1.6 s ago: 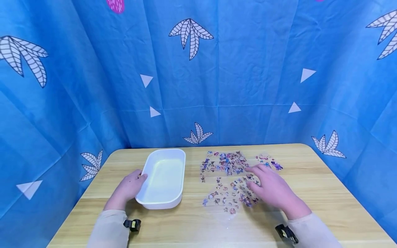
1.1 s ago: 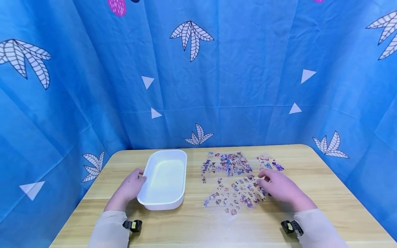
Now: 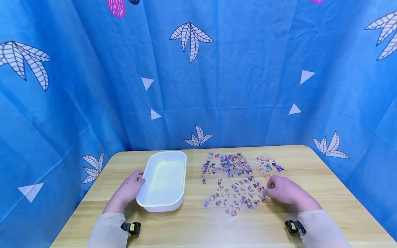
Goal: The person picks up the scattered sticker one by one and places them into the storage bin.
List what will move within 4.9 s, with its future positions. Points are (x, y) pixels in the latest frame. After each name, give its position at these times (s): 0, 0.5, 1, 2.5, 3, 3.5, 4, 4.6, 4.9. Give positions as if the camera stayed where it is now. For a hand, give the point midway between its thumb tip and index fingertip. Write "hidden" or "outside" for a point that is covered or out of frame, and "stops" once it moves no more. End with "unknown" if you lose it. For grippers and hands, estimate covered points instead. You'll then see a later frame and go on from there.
clear sticker sheet with brown and purple cartoon figures: (249, 192) (249, 193) (249, 193) (256, 193) (252, 185) (244, 182) (222, 178) (195, 170) (186, 171)
right hand: (264, 191) (264, 195) (264, 196) (267, 189) (266, 180) (257, 176) (235, 167) (205, 161) (196, 162)

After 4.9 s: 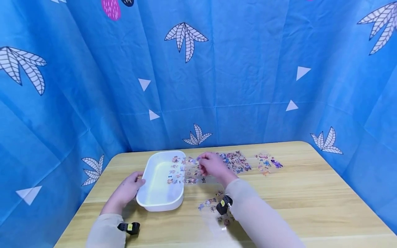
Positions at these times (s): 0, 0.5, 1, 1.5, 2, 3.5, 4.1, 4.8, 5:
clear sticker sheet with brown and purple cartoon figures: (185, 171) (176, 182) (171, 183) (164, 188) stops
clear sticker sheet with small pale round figures: (215, 208) (215, 208) (215, 208) (215, 208) (215, 208) (215, 208) (212, 220) (216, 219) (212, 210)
right hand: (195, 161) (186, 165) (185, 165) (191, 167) (208, 169) (217, 195) (220, 196) (221, 191) (221, 188)

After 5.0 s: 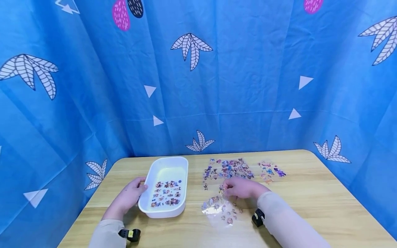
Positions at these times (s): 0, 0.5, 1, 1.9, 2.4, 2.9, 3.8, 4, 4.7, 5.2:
clear sticker sheet with small pale round figures: (222, 209) (220, 195) (207, 178) (188, 185) (178, 189) (172, 192) (168, 191) stops
right hand: (224, 195) (225, 185) (217, 173) (194, 175) (187, 175) (183, 179) (184, 181) (188, 181) (209, 174) (221, 172)

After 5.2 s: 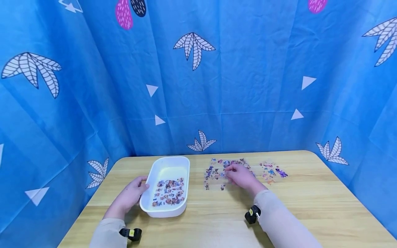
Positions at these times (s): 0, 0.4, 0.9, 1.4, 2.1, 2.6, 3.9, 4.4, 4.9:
clear sticker sheet with dense small brown figures: (239, 166) (239, 166) (239, 166) (238, 170) (237, 170) (237, 172) (238, 169) (243, 163) (252, 161)
right hand: (223, 172) (229, 175) (245, 170) (249, 171) (246, 172) (248, 175) (253, 171) (257, 161) (264, 163)

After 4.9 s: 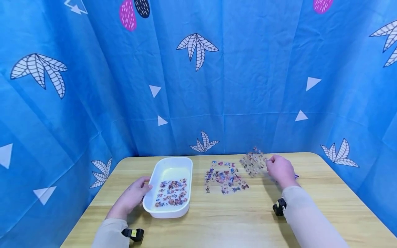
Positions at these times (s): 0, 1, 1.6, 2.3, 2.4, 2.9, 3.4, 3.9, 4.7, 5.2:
clear sticker sheet with dense small brown figures: (255, 163) (250, 161) (227, 158) (198, 161) (194, 163) (183, 181) (180, 188) (174, 193) stops
right hand: (267, 164) (266, 164) (244, 162) (214, 161) (210, 162) (198, 175) (195, 175) (194, 175) (226, 165) (231, 162)

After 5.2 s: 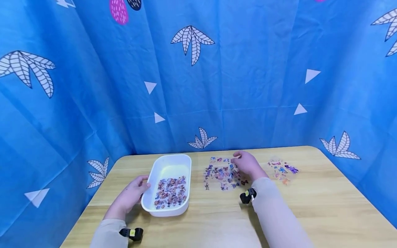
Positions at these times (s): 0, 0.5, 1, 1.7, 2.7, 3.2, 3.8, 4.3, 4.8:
clear sticker sheet with blue, pink and orange figures: (221, 167) (221, 168) (220, 168) (219, 167) (229, 149) (222, 145) (201, 155) (186, 162) (175, 174)
right hand: (230, 159) (227, 160) (230, 164) (233, 165) (242, 152) (236, 148) (217, 157) (199, 168) (189, 176)

